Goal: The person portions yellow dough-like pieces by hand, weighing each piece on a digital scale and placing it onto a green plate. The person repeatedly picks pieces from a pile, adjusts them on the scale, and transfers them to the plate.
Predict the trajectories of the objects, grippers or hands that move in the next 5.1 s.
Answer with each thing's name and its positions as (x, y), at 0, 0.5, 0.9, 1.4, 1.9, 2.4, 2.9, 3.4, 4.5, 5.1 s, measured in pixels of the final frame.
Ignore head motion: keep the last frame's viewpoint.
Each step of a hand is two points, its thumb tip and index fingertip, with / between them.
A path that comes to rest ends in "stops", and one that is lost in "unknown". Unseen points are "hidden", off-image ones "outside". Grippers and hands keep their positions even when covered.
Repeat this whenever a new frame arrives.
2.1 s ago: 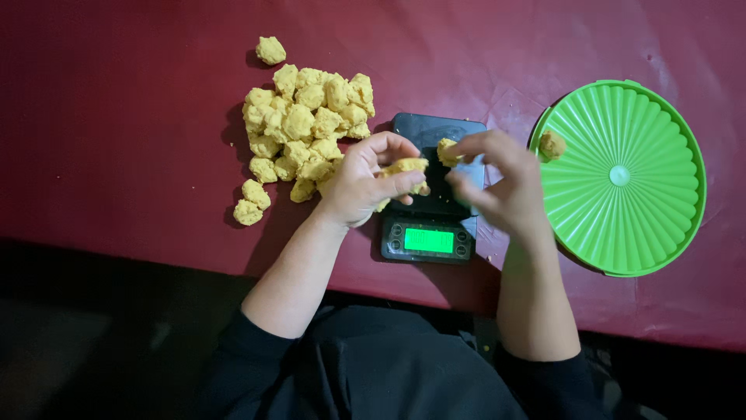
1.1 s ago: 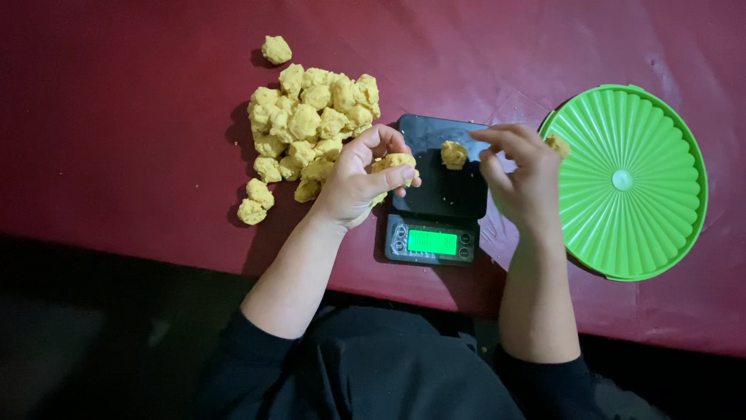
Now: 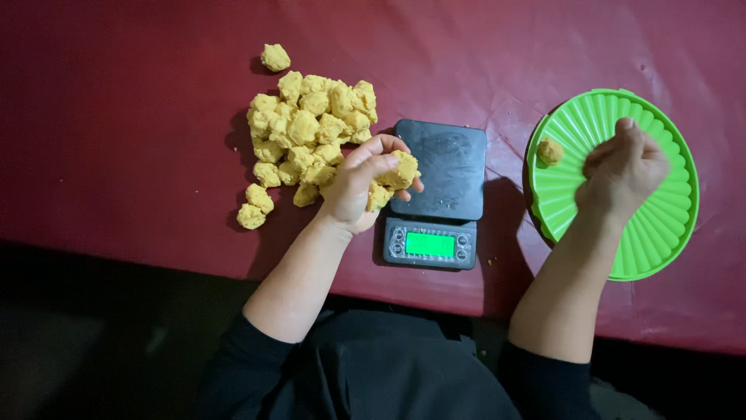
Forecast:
yellow dough ball: (515, 153) (573, 147) stops
oval yellow dough lump: (399, 170) (417, 177) (438, 177) (443, 164) stops
rough yellow dough lump: (377, 197) (391, 201) (380, 195) (367, 187) (355, 180) (360, 182) (385, 200) (373, 192) (384, 198) hidden
left hand: (399, 159)/(406, 154) (410, 182)/(417, 155) (423, 176)/(421, 158) (399, 158)/(395, 145) (366, 143)/(375, 136) (368, 145)/(380, 145) (406, 150)/(417, 155) (396, 147)/(403, 151) (409, 160)/(413, 159) (426, 180)/(425, 168)
right hand: (627, 120)/(610, 159) (470, 165)/(486, 132) (425, 189)/(430, 166) (433, 176)/(436, 150) (478, 154)/(476, 143) (429, 183)/(421, 151) (401, 183)/(407, 168) (469, 170)/(468, 143) (453, 170)/(457, 154) (430, 185)/(436, 166)

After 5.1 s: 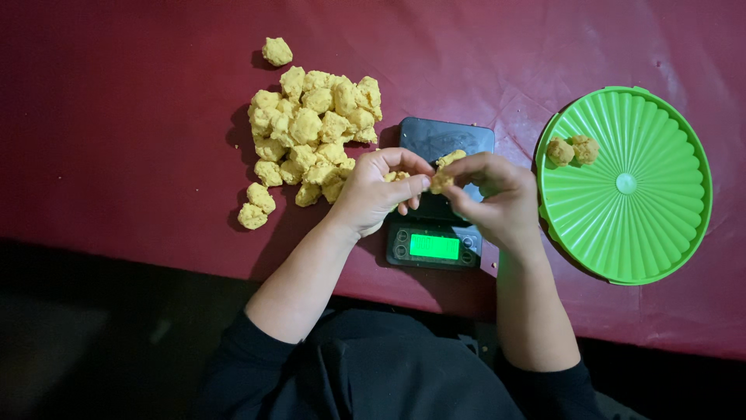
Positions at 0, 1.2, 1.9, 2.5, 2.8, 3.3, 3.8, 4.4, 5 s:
oval yellow dough lump: (450, 165) (450, 165) (456, 170) (571, 166) (622, 164) hidden hidden (603, 178) (603, 178)
rough yellow dough lump: hidden (374, 192) (376, 192) (410, 176) (427, 168) (457, 155) (457, 155) (460, 156) (449, 168)
left hand: (432, 182)/(431, 169) (402, 159)/(408, 155) (403, 160)/(408, 158) (444, 143)/(420, 177) (495, 144)/(461, 172) (359, 154)/(378, 156) (371, 166)/(378, 174) (459, 163)/(451, 160) (407, 158)/(409, 142)
right hand: (436, 188)/(442, 168) (482, 162)/(490, 151) (450, 184)/(447, 143) (660, 131)/(639, 165) (658, 136)/(626, 145) (598, 131)/(599, 122) (581, 137)/(583, 126) (505, 153)/(515, 126) (477, 170)/(460, 149)

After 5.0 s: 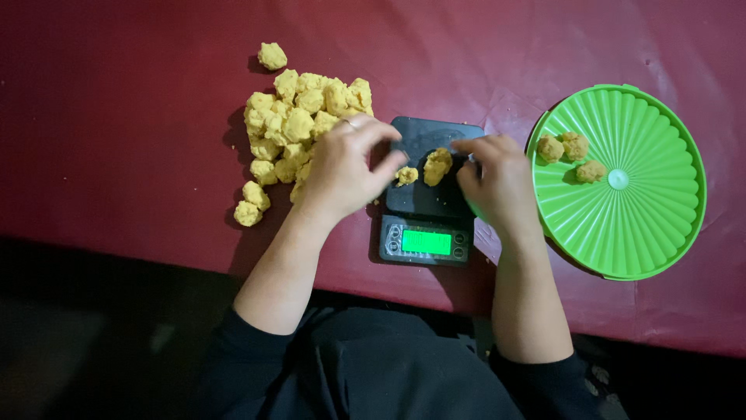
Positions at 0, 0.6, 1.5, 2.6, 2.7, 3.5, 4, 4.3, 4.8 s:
rough yellow dough lump: (437, 166) (437, 166) (437, 166) (523, 144) (540, 145) (601, 166) (639, 179) stops
crumbly yellow dough lump: hidden hidden (361, 184) (361, 184) (361, 184) (361, 184) (357, 184) (384, 180) (434, 173)
left hand: (398, 154)/(399, 138) (429, 185)/(432, 173) (397, 146)/(392, 128) (397, 148)/(390, 130) (396, 146)/(389, 128) (379, 139)/(374, 128) (346, 120)/(340, 107) (359, 127)/(348, 111) (421, 173)/(423, 164)
right hand: (468, 167)/(451, 146) (436, 182)/(423, 174) (486, 161)/(475, 139) (555, 125)/(516, 122) (546, 132)/(542, 125) (633, 138)/(658, 126) (360, 195)/(362, 172) (365, 206)/(368, 207) (458, 144)/(459, 141)

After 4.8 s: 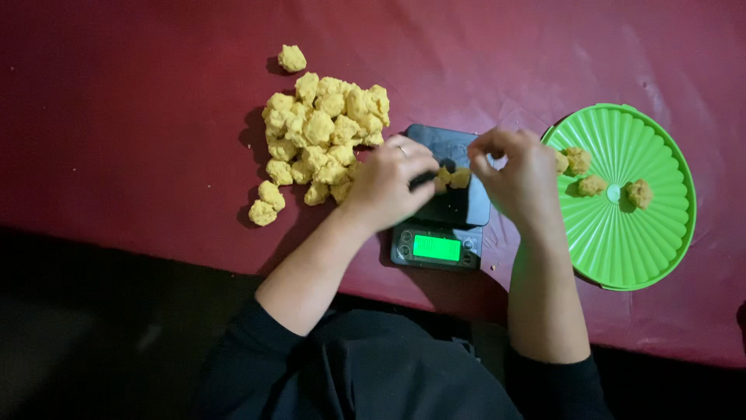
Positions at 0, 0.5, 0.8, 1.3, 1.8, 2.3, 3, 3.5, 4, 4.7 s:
yellow dough ball: (377, 99) (372, 103) (380, 109) (424, 144) (439, 181) (423, 165) (434, 188) (428, 172) (434, 184) (427, 175)
left hand: (435, 180)/(438, 171) (325, 100)/(323, 101) (338, 105)/(328, 97) (418, 157)/(414, 124) (438, 188)/(435, 166) (430, 171)/(425, 153) (443, 192)/(438, 172) (436, 178)/(428, 159) (442, 191)/(437, 169) (439, 179)/(437, 162)
right hand: (470, 153)/(471, 151) (386, 120)/(368, 80) (384, 128)/(382, 104) (422, 168)/(426, 134) (451, 186)/(448, 168) (476, 169)/(477, 162) (449, 192)/(442, 185) (469, 173)/(460, 169) (444, 192)/(445, 181) (466, 175)/(468, 171)

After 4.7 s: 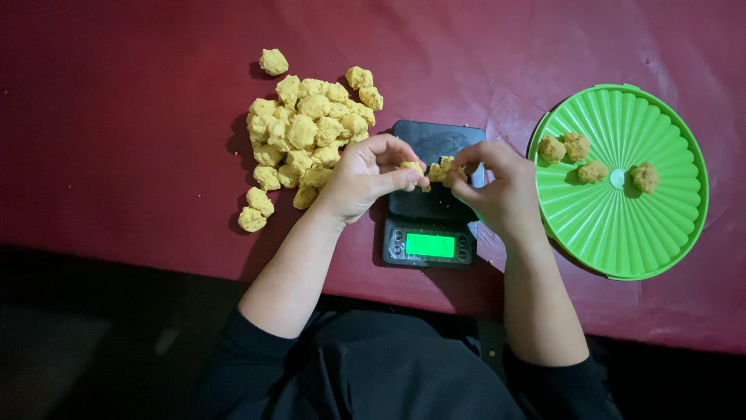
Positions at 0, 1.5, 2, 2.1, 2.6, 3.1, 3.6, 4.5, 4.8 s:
crumbly yellow dough lump: (446, 171) (432, 175) (508, 168) (508, 166) (556, 176) (607, 186) stops
yellow dough ball: (411, 170) (400, 164) (401, 163) (400, 162) (422, 171) (449, 168) (449, 168) (455, 162) (452, 162)
small yellow dough chunk: (359, 78) (359, 78) (359, 78) (359, 78) (359, 78) (387, 96) (421, 117) (412, 154) (411, 151)
small yellow dough chunk: (371, 98) (371, 98) (371, 98) (371, 98) (371, 98) (401, 111) (439, 127) (433, 158) (450, 158)
left hand: (423, 174)/(420, 156) (413, 170)/(407, 149) (413, 170)/(408, 149) (414, 170)/(407, 150) (431, 177)/(431, 167) (395, 115)/(377, 65) (435, 147)/(429, 117) (446, 168)/(440, 152) (456, 168)/(445, 145)
right hand: (452, 168)/(454, 164) (422, 192)/(420, 179) (524, 139)/(500, 148) (519, 148)/(505, 148) (675, 138)/(619, 148) (653, 172)/(654, 163) (464, 170)/(468, 129) (455, 171)/(451, 147) (448, 165)/(464, 143)

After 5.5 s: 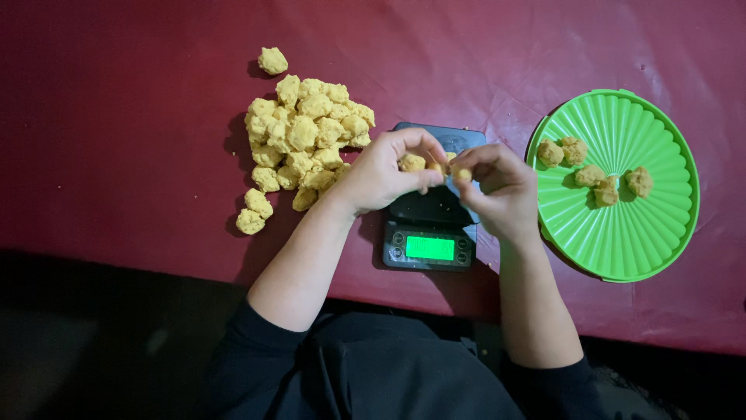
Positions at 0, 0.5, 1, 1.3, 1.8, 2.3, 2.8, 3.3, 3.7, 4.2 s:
yellow dough ball: (449, 166) (445, 165) (445, 165) (445, 165) (445, 166) (450, 166) (450, 166) (462, 158) (546, 163) (614, 146)
small yellow dough chunk: (411, 163) (388, 138) (387, 136) (390, 139) (390, 141) (405, 156) (402, 154) (393, 147) (398, 149) (424, 169)
small yellow dough chunk: (436, 170) (420, 139) (418, 138) (420, 142) (421, 144) (431, 160) (427, 157) (423, 147) (425, 151) (446, 168)
left hand: (445, 181)/(446, 161) (423, 138)/(420, 123) (422, 136)/(419, 123) (424, 140)/(422, 126) (424, 142)/(423, 129) (437, 160)/(442, 146) (437, 158)/(442, 145) (427, 147)/(431, 135) (429, 149)/(432, 139) (430, 184)/(455, 162)
right hand: (446, 177)/(457, 163) (464, 161)/(465, 154) (479, 159)/(481, 154) (470, 167)/(471, 148) (456, 177)/(460, 167) (469, 171)/(478, 163) (467, 166)/(472, 140) (450, 171)/(453, 142) (547, 145)/(546, 141) (668, 129)/(654, 124)

